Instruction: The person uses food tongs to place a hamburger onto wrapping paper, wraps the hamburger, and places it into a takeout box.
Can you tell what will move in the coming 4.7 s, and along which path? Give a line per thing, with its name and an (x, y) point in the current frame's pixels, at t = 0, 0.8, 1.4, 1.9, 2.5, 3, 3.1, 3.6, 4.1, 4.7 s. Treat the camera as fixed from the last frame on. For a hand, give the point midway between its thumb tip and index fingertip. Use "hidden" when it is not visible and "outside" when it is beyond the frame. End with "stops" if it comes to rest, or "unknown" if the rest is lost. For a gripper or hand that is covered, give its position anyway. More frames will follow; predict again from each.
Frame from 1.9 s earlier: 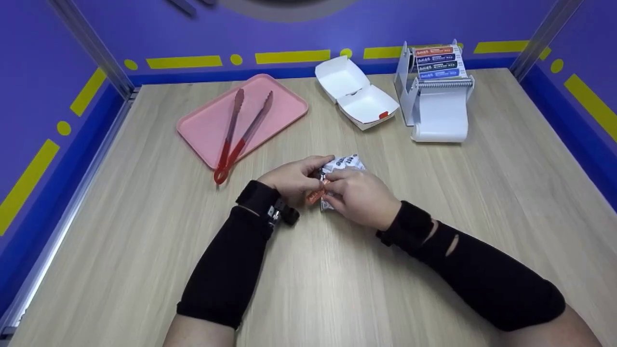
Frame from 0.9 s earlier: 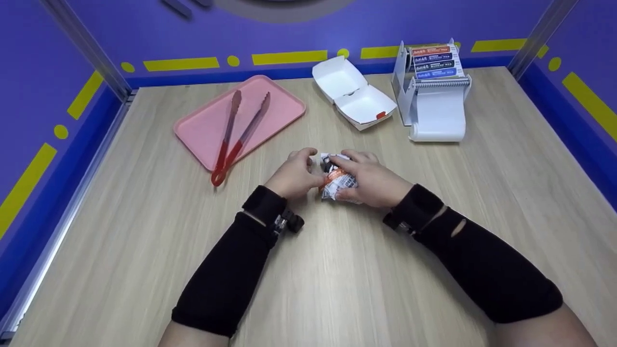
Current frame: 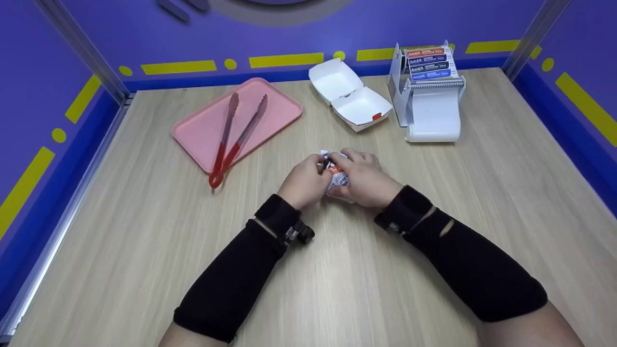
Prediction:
paper-wrapped hamburger: (337, 176) (344, 176) (343, 174) (358, 167) (397, 162) stops
orange sticker label: (335, 170) (336, 169) (336, 168) (354, 163) (400, 157) stops
left hand: (331, 168) (333, 167) (316, 147) (308, 145) (294, 145) stops
right hand: (332, 177) (340, 176) (340, 175) (357, 169) (403, 164) (402, 154) (388, 150) (348, 138) (358, 140) (377, 120)

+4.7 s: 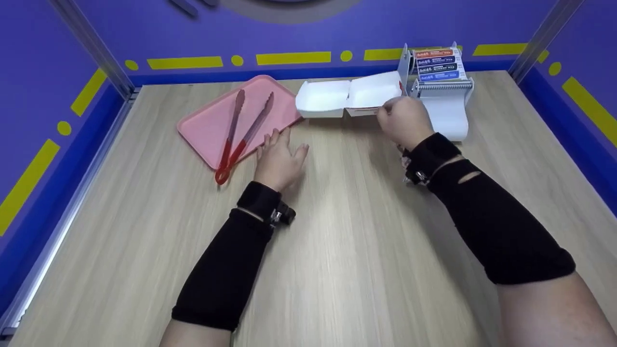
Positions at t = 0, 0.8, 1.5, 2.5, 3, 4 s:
paper-wrapped hamburger: (410, 163) (410, 163) (410, 163) (414, 159) (407, 157) (340, 153)
clamshell takeout box: (349, 96) (343, 157) (328, 150) (327, 154) (330, 154) (333, 157)
orange sticker label: (409, 158) (409, 158) (409, 158) (411, 158) (404, 155) (334, 154)
left hand: (300, 140) (312, 154) (305, 166) (302, 169) (303, 168) (310, 162)
right hand: (385, 120) (391, 130) (391, 140) (409, 163) (403, 158) (334, 154)

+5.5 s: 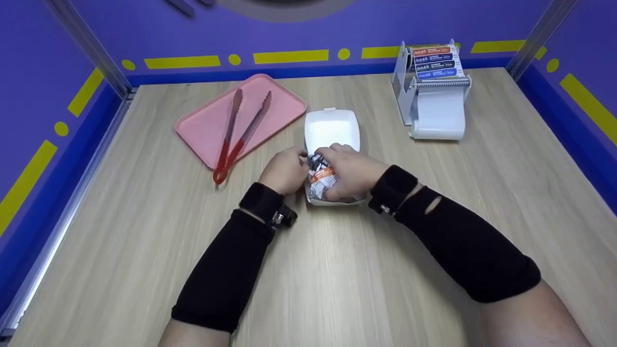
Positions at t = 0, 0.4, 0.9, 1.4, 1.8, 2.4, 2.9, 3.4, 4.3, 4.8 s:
paper-wrapped hamburger: (324, 176) (325, 177) (326, 179) (333, 179) (335, 180) (337, 181) (336, 181) (335, 178) (337, 185) (337, 185)
left hand: (311, 163) (313, 162) (320, 166) (335, 166) (338, 177) (340, 180) (340, 181) (334, 168) (314, 147) (314, 144)
right hand: (324, 178) (325, 181) (324, 174) (337, 176) (348, 182) (344, 183) (342, 183) (358, 141) (365, 145) (365, 142)

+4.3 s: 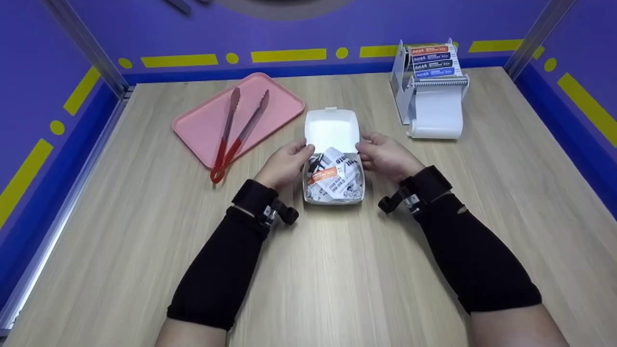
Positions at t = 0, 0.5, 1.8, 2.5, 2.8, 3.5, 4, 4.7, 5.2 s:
clamshell takeout box: (334, 155) (333, 152) (335, 165) (335, 175) stops
left hand: (312, 146) (312, 143) (321, 145) (325, 170) (326, 173) (330, 178) stops
right hand: (363, 144) (363, 141) (356, 146) (348, 178) (346, 177) stops

